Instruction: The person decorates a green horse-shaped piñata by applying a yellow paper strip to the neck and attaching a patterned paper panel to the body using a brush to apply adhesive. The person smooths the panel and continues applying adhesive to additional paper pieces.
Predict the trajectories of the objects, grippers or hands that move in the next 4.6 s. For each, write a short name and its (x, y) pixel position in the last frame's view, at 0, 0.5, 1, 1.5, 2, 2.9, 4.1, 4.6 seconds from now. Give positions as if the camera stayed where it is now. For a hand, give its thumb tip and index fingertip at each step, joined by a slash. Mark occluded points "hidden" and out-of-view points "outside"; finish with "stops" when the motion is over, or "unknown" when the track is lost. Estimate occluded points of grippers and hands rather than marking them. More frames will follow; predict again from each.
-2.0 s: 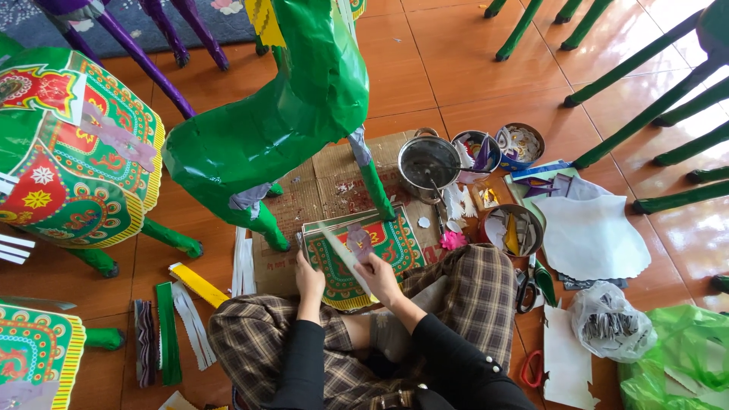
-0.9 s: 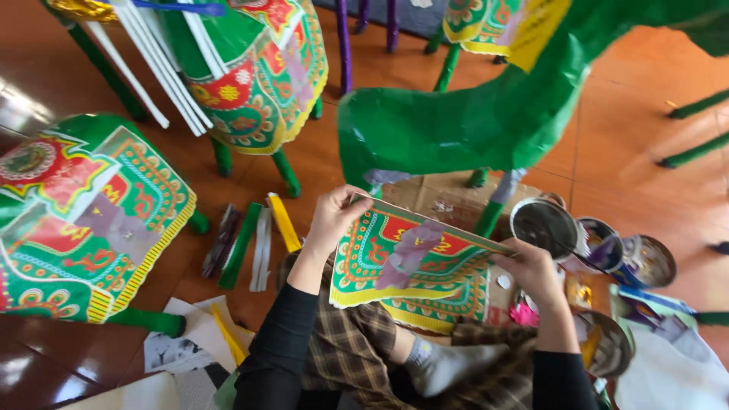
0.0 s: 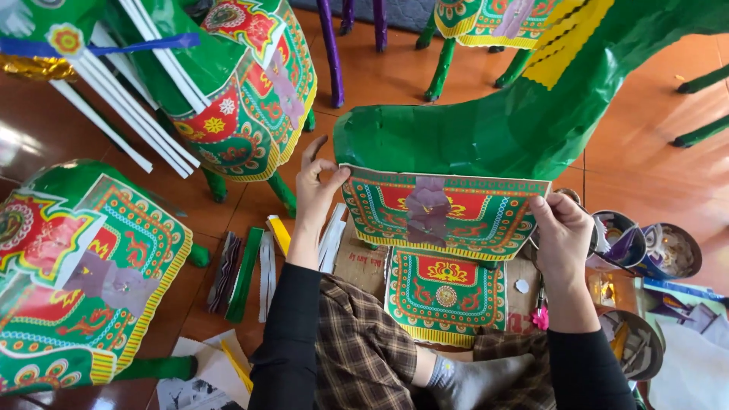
patterned paper panel with purple patch: (435, 213) (437, 211) (439, 206) (438, 203) (437, 203) (428, 203) (421, 204) (421, 204)
left hand: (347, 169)/(338, 176) (350, 170)/(341, 174) (349, 172)/(340, 175) (347, 170)/(339, 174) (346, 164)/(331, 163) (458, 137)/(450, 110) stops
right hand: (532, 193)/(534, 203) (533, 187)/(536, 188) (537, 175)/(544, 183) (539, 176)/(542, 188) (535, 177)/(539, 188) (530, 180)/(539, 180) (526, 171)/(603, 122) (527, 169)/(602, 121)

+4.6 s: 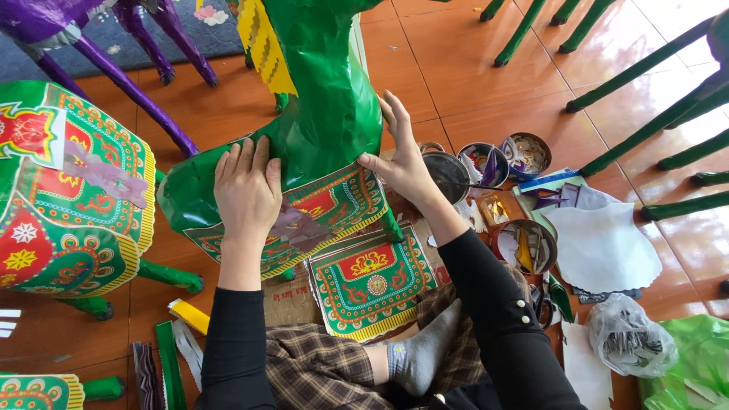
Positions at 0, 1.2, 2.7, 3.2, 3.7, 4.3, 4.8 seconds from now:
left hand: (276, 159)/(265, 137) (184, 250)/(180, 249) (229, 268)/(218, 262) (233, 270)/(226, 263) (208, 260)/(209, 262) (193, 240)/(197, 247) (191, 238)/(176, 242)
right hand: (353, 158)/(388, 90) (250, 241)/(231, 233) (386, 196)/(384, 183) (372, 213)/(375, 204) (371, 212)/(374, 212) (371, 177)/(373, 176) (370, 173)/(375, 171)

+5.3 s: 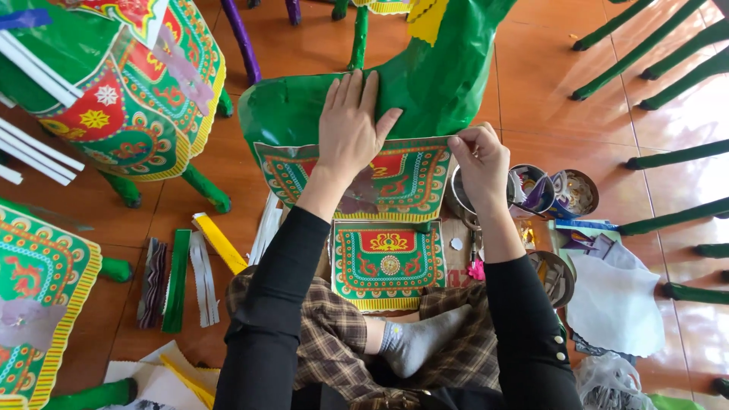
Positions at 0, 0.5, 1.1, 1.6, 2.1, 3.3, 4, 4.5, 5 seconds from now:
patterned paper panel with purple patch: (359, 182) (357, 173) (354, 177) (354, 177) (357, 178) (344, 177) (347, 177) (355, 180) (356, 178)
left hand: (400, 110)/(374, 72) (394, 106)/(375, 76) (384, 110)/(372, 59) (257, 170)/(252, 167) (264, 159)/(259, 160) (254, 150)/(244, 152) (254, 148)/(231, 122) (306, 227)/(285, 201) (319, 218)/(308, 206)
right hand: (451, 138)/(456, 146) (449, 136)/(478, 125) (467, 133)/(502, 93) (442, 176)/(446, 166) (428, 192)/(438, 182) (276, 156)/(265, 102) (317, 146)/(298, 135) (327, 183)/(304, 161) (338, 192)/(303, 155)

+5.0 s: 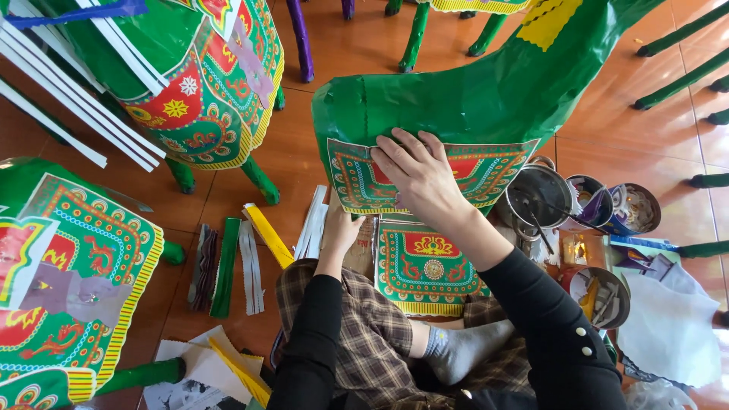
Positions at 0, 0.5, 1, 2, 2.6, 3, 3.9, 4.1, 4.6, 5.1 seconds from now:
green paper horse: (456, 108) (456, 108) (455, 112) (439, 111) stops
patterned paper panel with purple patch: (424, 179) (424, 178) (421, 180) (424, 181) (425, 182) (409, 175) stops
green fringed paper strip with white back: (226, 268) (226, 268) (226, 268) (226, 268) (226, 268) (226, 268) (203, 295) (214, 237) (182, 253) (207, 304)
left hand: (368, 215)/(356, 202) (367, 217)/(356, 208) (365, 219)/(354, 200) (356, 215)/(347, 210) (354, 213)/(348, 208) (260, 223)/(259, 231) (225, 239)/(216, 239) (215, 236)/(214, 238) (182, 247)/(178, 249) (192, 292)/(189, 284)
right hand: (401, 192)/(375, 152) (401, 198)/(368, 155) (411, 176)/(390, 148) (493, 213)/(499, 204) (499, 209)/(501, 206) (473, 267)/(479, 274) (440, 288)/(447, 291) (435, 285)/(441, 285) (441, 273)/(450, 282) (534, 234)/(530, 232)

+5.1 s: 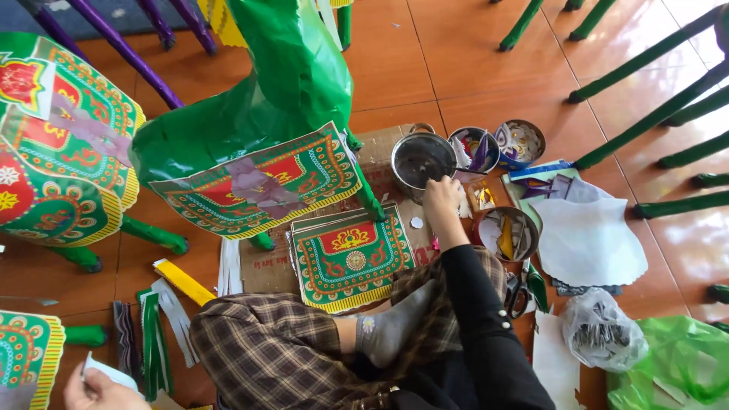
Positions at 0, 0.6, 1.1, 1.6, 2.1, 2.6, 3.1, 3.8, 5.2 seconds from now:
green paper horse: (256, 120) (256, 120) (256, 120) (256, 120) (256, 120) (256, 120) (256, 120) (256, 120) (278, 128)
green fringed paper strip with white back: (111, 375) (267, 257) (314, 262) (319, 249) (311, 243) (319, 247) (313, 251) (269, 284) (267, 291)
thin glue brush: (431, 182) (414, 191) (407, 183) (404, 159) (363, 253) (351, 256) (368, 225) (443, 179) (443, 179)
left hand: (86, 369)/(81, 362) (256, 276)/(253, 267) (311, 258)/(312, 244) (313, 247)/(312, 229) (309, 240)/(304, 220) (317, 245)/(309, 222) (305, 251)/(301, 231) (262, 282)/(257, 265) (259, 290)/(254, 272)
right hand: (430, 195)/(429, 194) (420, 215)/(420, 201) (416, 209)/(408, 206) (412, 199)/(412, 194) (405, 274)/(389, 265) (396, 278)/(380, 268) (407, 258)/(393, 244) (335, 244)/(327, 236) (249, 253)/(247, 230)

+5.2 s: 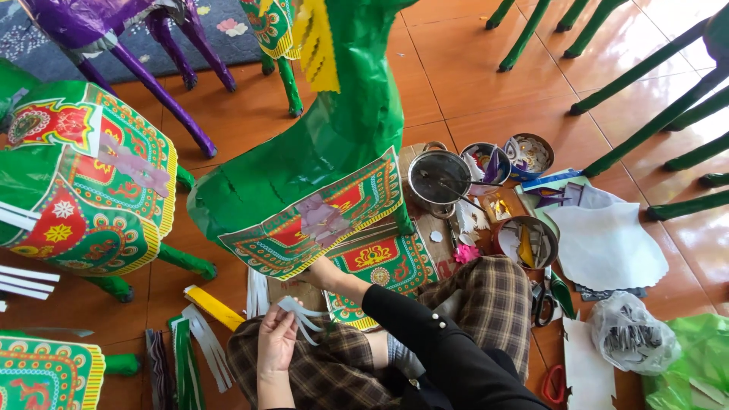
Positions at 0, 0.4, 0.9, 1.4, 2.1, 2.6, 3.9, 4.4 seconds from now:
green paper horse: (313, 159) (329, 152) (357, 132) (365, 122) (359, 135) (353, 139) (254, 150) (289, 144)
green fringed paper strip with white back: (300, 315) (237, 330) (258, 223) (282, 207) (279, 215) (282, 223) hidden hidden
left hand: (292, 315)/(286, 297) (208, 332)/(189, 315) (259, 232)/(248, 210) (309, 209)/(290, 183) (257, 200)/(261, 180) (300, 220)/(297, 191) (272, 280)/(256, 280) (292, 245)/(279, 238)
right hand: (283, 279)/(279, 257) (318, 293)/(310, 272) (330, 291)/(321, 276) (345, 281)/(336, 265) (334, 288)/(327, 276) (327, 292)/(317, 276) (368, 231)/(377, 200) (367, 206)/(377, 192)

